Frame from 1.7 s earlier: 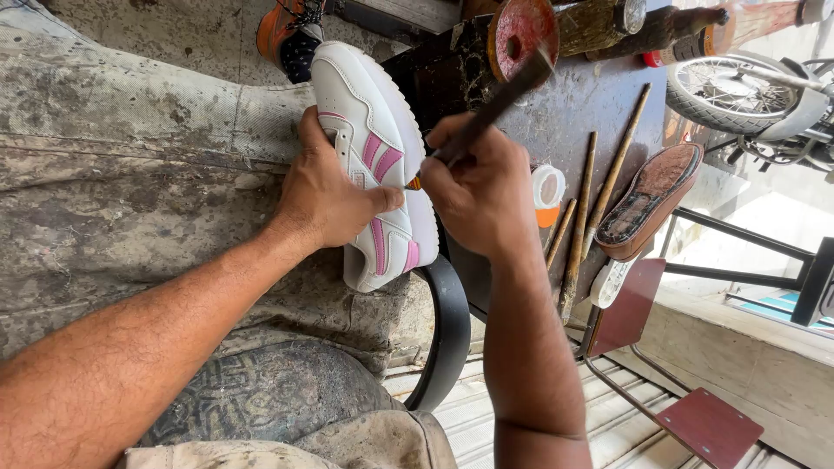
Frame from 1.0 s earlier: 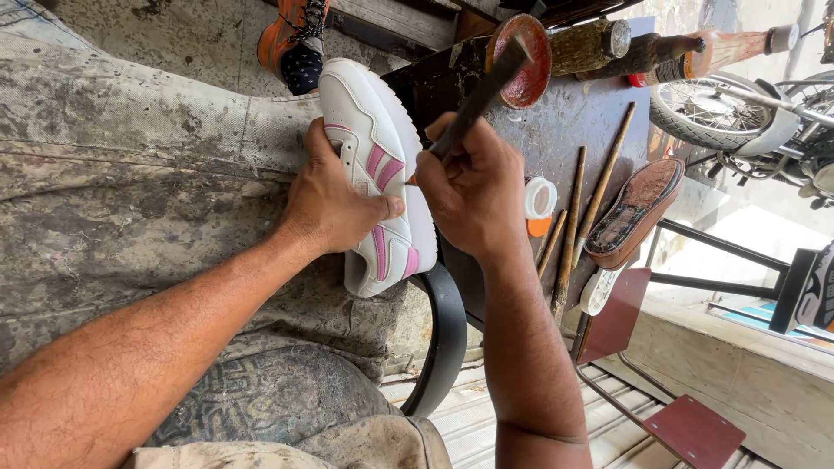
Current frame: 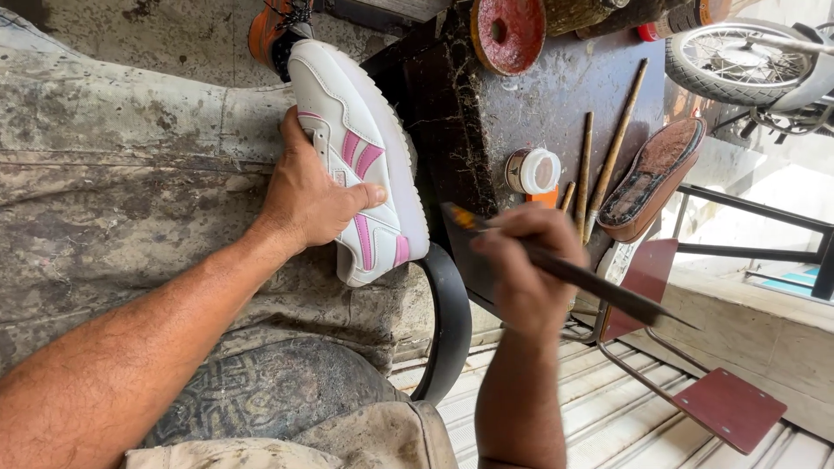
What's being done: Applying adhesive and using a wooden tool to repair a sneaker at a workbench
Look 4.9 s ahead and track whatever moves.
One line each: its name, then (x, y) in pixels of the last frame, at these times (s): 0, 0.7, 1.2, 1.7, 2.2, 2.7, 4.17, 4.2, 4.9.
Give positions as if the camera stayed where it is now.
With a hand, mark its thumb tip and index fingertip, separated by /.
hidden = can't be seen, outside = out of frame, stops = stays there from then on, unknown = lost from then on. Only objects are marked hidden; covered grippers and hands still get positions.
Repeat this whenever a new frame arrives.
white sneaker with pink stripes: (362, 164) (346, 172) (345, 171) (353, 166) stops
long dark metal tool with orange-wrapped tip: (560, 266) (612, 191) (636, 205) (600, 251) (480, 277) (472, 267) (465, 274) (465, 274) (473, 294)
left hand: (373, 192)/(305, 113) (367, 198)/(300, 129) (364, 196)/(299, 131) (371, 194)/(304, 120) stops
right hand: (492, 229)/(508, 232) (569, 179)/(571, 172) (598, 193)/(612, 189) (598, 256)/(614, 239) (440, 247)/(457, 251) (429, 234)/(446, 240) (421, 234)/(434, 243) (421, 234)/(434, 243) (427, 249)/(436, 262)

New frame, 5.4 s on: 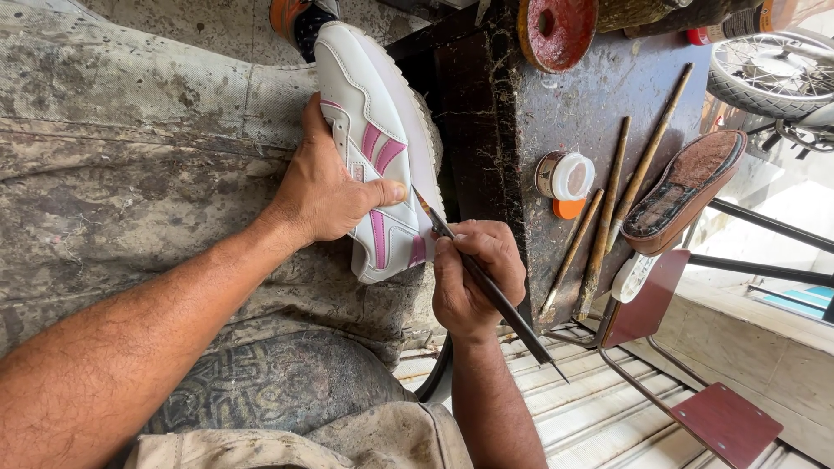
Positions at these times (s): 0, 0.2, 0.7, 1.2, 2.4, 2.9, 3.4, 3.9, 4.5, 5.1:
white sneaker with pink stripes: (383, 155) (383, 153) (381, 152) (382, 154) (384, 158) (334, 275) (334, 275) (333, 272) (314, 270) (281, 261)
long dark metal tool with orange-wrapped tip: (487, 283) (488, 285) (494, 299) (492, 152) (513, 311) (407, 417) (350, 397) (343, 427) (533, 310) (388, 244)
left hand: (396, 192)/(333, 98) (395, 190)/(331, 96) (397, 190)/(328, 98) (395, 190)/(326, 99) (395, 189)/(330, 99) (355, 274)/(333, 199) (367, 262)/(335, 202) (362, 265)/(337, 200) (342, 273)/(338, 179) (303, 285)/(282, 181)
right hand: (445, 236)/(458, 246) (444, 237)/(456, 250) (446, 250)/(455, 263) (448, 182)/(448, 176) (455, 268)/(472, 275) (386, 378)/(391, 385) (365, 358)/(377, 359) (352, 393)/(354, 393) (476, 315)/(477, 295) (329, 275)/(341, 249)

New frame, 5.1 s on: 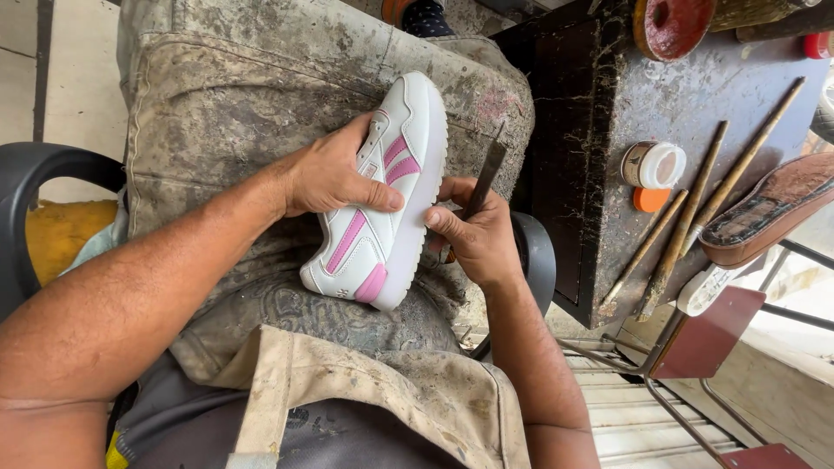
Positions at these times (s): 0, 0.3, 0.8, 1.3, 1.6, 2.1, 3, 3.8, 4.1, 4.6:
white sneaker with pink stripes: (386, 191) (392, 186) (398, 188) (391, 196) (393, 198) (406, 152) (406, 138) (421, 63) (453, 72) (450, 97)
long dark metal tool with orange-wrapped tip: (478, 193) (486, 192) (489, 179) (476, 207) (481, 208) (476, 264) (508, 117) (502, 109) (548, 94) (550, 90)
left hand: (406, 209)/(397, 126) (422, 213)/(400, 126) (421, 195)/(399, 126) (406, 245)/(395, 122) (399, 248)/(400, 120) (421, 106)/(406, 77) (418, 172)/(390, 76) (428, 128)/(391, 22) (457, 157)/(425, 27) (457, 184)/(425, 80)
right hand: (424, 211)/(434, 194) (431, 210)/(437, 193) (439, 208)/(443, 186) (421, 249)/(437, 207) (425, 249)/(441, 208) (433, 249)/(481, 186) (474, 117)/(472, 103) (479, 129)/(460, 94) (534, 108)/(491, 97) (533, 104)/(492, 121)

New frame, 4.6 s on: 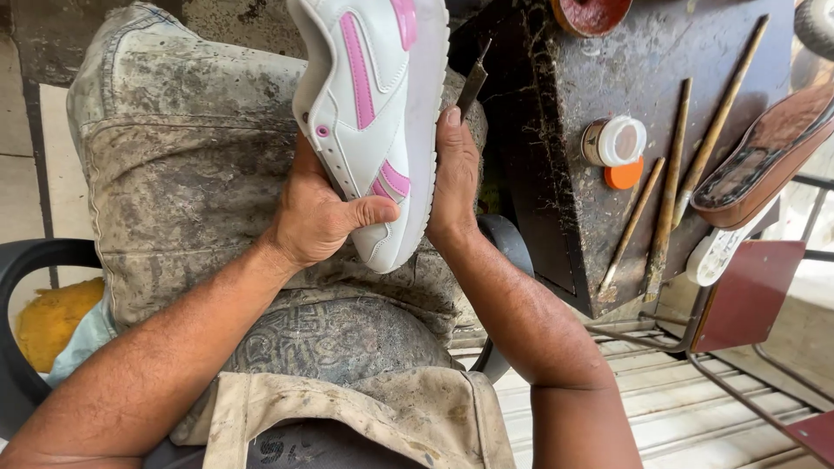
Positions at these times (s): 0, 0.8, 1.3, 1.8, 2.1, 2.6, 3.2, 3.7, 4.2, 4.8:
white sneaker with pink stripes: (380, 120) (388, 141) (324, 200) outside outside outside outside outside hidden hidden
white sneaker with pink stripes: hidden hidden hidden hidden hidden hidden hidden (465, 25) (344, 213) (337, 235)
long dark metal tool with orange-wrapped tip: (469, 94) (507, 107) (480, 118) (454, 129) (421, 152) (419, 147) (416, 139) (625, 157) (488, 152) (477, 156)
left hand: (395, 205)/(343, 111) (375, 240)/(343, 105) (259, 228)/(281, 155) (408, 69)/outside outside outside unknown
right hand: (454, 111)/(422, 135) (519, 109)/(471, 78) (382, 218)/(393, 130) (420, 132)/(438, 99) (417, 164)/(442, 178) unknown

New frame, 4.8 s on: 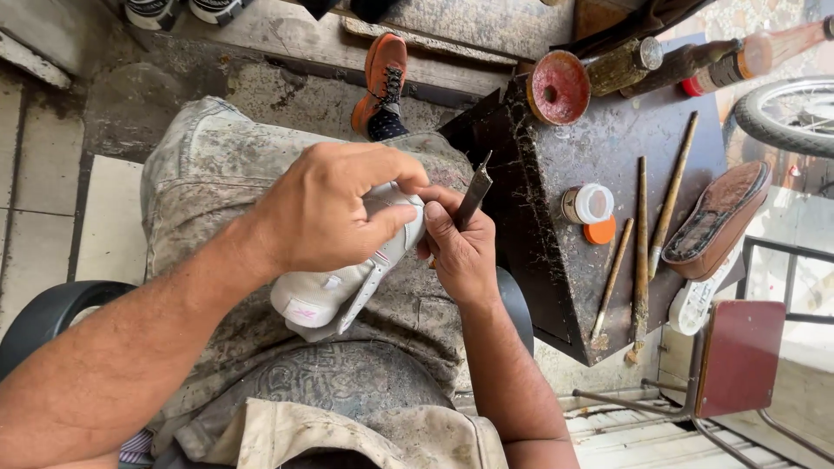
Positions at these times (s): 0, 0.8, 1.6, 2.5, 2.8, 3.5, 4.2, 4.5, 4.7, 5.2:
white sneaker with pink stripes: (354, 271) (357, 244) (371, 244) (374, 308) (368, 313) (270, 309) (301, 317) (334, 318) (348, 326) (354, 342)
long dark metal tool with orange-wrapped tip: (468, 208) (460, 188) (500, 187) (572, 277) (581, 287) (495, 261) (546, 261) (525, 245) (574, 265) (532, 295)
left hand: (410, 207)/(415, 191) (427, 153)/(424, 156) (447, 168)/(425, 168) (438, 211)/(428, 219) (429, 214)/(423, 221) (313, 182)/(298, 175) (356, 199)/(355, 209) (421, 228)/(401, 232) (442, 243)/(427, 240) (435, 254)/(425, 257)
right hand: (431, 207)/(416, 196) (433, 198)/(425, 175) (468, 198)/(468, 167) (526, 253)/(532, 252) (544, 265)/(547, 264) (473, 248)/(469, 243) (504, 250)/(507, 242) (467, 240)/(463, 237) (500, 252)/(503, 248) (464, 254)/(461, 262)

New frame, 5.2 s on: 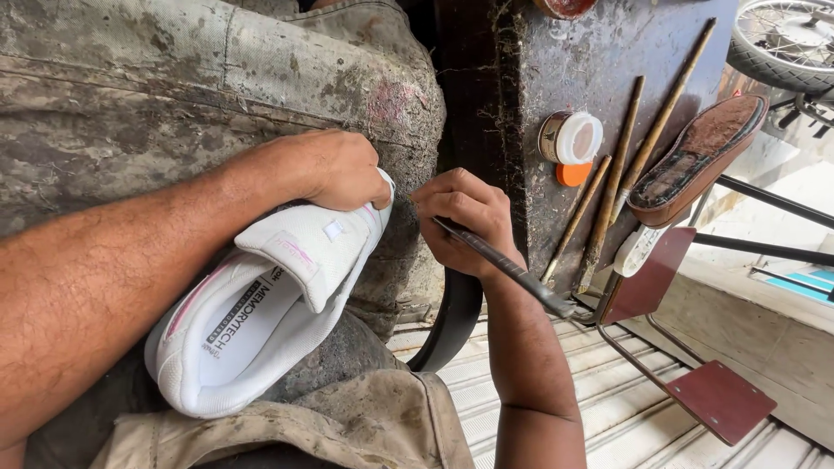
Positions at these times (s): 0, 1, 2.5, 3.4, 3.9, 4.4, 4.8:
long dark metal tool with orange-wrapped tip: (502, 264) (473, 255) (476, 250) (482, 254) (481, 244) stops

